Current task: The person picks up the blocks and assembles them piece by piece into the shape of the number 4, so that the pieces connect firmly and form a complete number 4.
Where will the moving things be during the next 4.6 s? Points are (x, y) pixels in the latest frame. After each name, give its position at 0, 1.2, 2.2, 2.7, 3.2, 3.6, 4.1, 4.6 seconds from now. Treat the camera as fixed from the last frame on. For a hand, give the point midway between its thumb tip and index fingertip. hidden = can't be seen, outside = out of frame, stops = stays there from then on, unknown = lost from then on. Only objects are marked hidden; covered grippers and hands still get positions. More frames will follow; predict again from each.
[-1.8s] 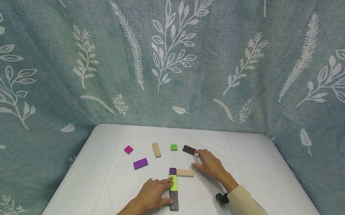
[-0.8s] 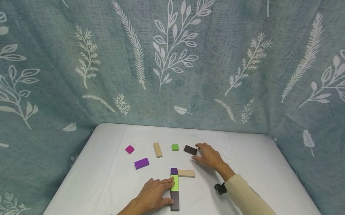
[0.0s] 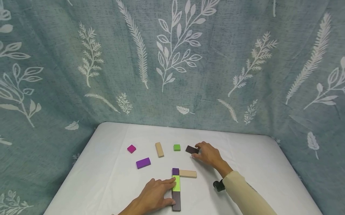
dark brown rectangular block: (192, 150) (192, 150) (186, 153) (182, 155) (179, 156) (178, 158) stops
right hand: (197, 150) (195, 149) (189, 152) (186, 154) (183, 154) (182, 155) stops

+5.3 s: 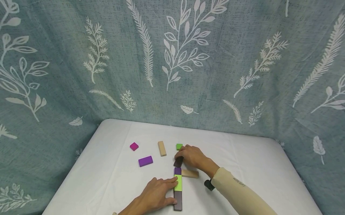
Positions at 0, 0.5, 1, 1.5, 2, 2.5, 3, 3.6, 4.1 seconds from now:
right hand: (183, 156) (182, 158) (182, 158) (182, 159) (182, 159) (183, 156) (185, 156) (186, 158) (186, 164)

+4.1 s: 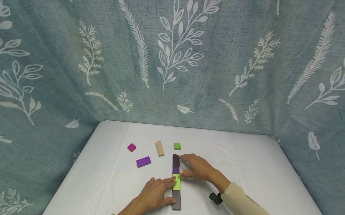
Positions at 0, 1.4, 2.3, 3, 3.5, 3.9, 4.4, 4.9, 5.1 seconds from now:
left hand: (180, 189) (180, 188) (180, 188) (180, 186) (171, 171) (155, 159) (151, 159) stops
right hand: (184, 164) (180, 176) unknown

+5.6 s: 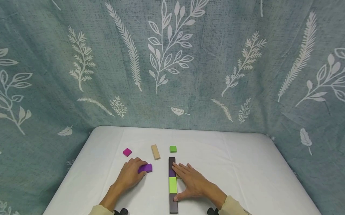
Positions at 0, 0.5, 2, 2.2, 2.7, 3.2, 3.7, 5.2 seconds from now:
purple rectangular block: (145, 168) (151, 171) (162, 173) stops
left hand: (151, 166) (157, 168) (168, 170) (168, 170) (168, 170) (166, 167) (158, 160) (139, 149)

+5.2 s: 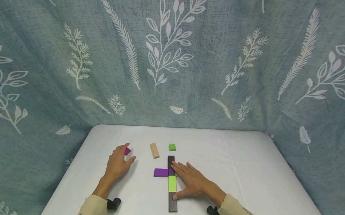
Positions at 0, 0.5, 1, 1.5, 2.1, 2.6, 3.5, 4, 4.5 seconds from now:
magenta square block: (127, 151) (127, 151) (127, 151) (127, 151) (126, 151) (127, 153) (141, 161) (147, 167) (149, 170)
left hand: (137, 149) (133, 148) (131, 149) (131, 149) (131, 150) (132, 151) (146, 159) (152, 165) (154, 169)

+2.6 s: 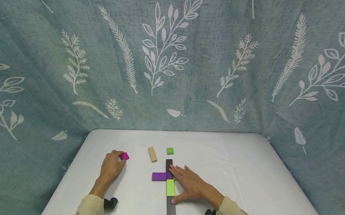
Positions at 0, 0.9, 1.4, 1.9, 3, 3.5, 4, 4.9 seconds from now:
magenta square block: (125, 156) (138, 164) (145, 170) (147, 174) (148, 176) stops
left hand: (130, 155) (144, 163) (150, 168) (152, 172) (154, 174) (156, 170) (155, 164) (154, 156)

